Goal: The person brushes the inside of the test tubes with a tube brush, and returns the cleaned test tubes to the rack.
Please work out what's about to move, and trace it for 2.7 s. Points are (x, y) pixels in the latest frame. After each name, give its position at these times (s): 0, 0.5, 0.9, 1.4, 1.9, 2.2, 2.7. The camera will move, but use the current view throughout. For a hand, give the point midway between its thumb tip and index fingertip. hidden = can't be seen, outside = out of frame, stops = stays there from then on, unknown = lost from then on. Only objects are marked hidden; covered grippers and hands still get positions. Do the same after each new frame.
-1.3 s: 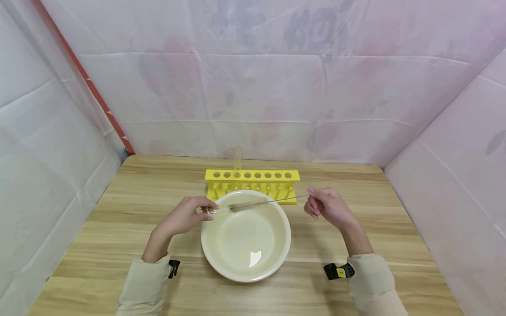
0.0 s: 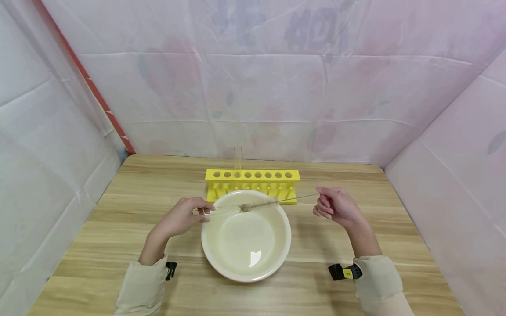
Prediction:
wire-handled tube brush: (280, 201) (283, 202) (290, 200) (287, 201) (281, 200) (274, 203) (268, 201)
right hand: (334, 199) (338, 201) (345, 203) (340, 204) (333, 204) (326, 203) (319, 201)

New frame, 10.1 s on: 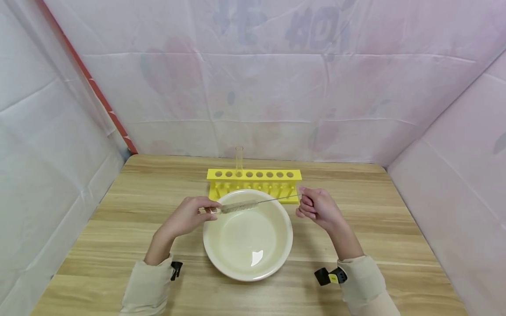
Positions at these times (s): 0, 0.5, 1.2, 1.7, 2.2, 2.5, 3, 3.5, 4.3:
clear glass test tube: (225, 209) (221, 211) (221, 211) (220, 211) (216, 212) (214, 212) (193, 213) (197, 211) (203, 207)
wire-handled tube brush: (262, 201) (264, 202) (267, 202) (271, 201) (275, 201) (277, 200) (306, 192) (296, 199) (285, 199)
left hand: (225, 215) (223, 217) (221, 217) (220, 218) (217, 219) (216, 219) (191, 220) (193, 219) (201, 213)
right hand: (316, 198) (318, 200) (321, 199) (327, 199) (331, 200) (334, 199) (362, 198) (350, 202) (342, 206)

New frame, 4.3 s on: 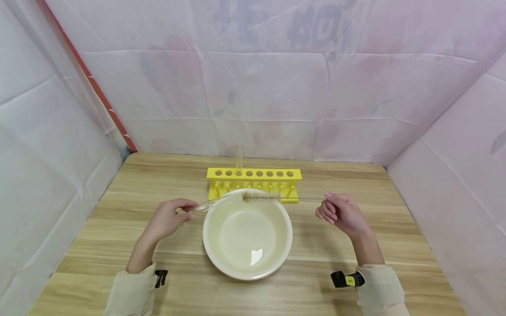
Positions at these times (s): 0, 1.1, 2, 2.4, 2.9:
clear glass test tube: (202, 206) (206, 204) (210, 205) (210, 206) (219, 208)
wire-handled tube brush: (285, 198) (281, 200) (279, 198) (278, 200) (267, 202)
left hand: (201, 212) (204, 209) (208, 211) (208, 212) (218, 212)
right hand: (343, 206) (338, 205) (337, 204) (337, 205) (323, 202)

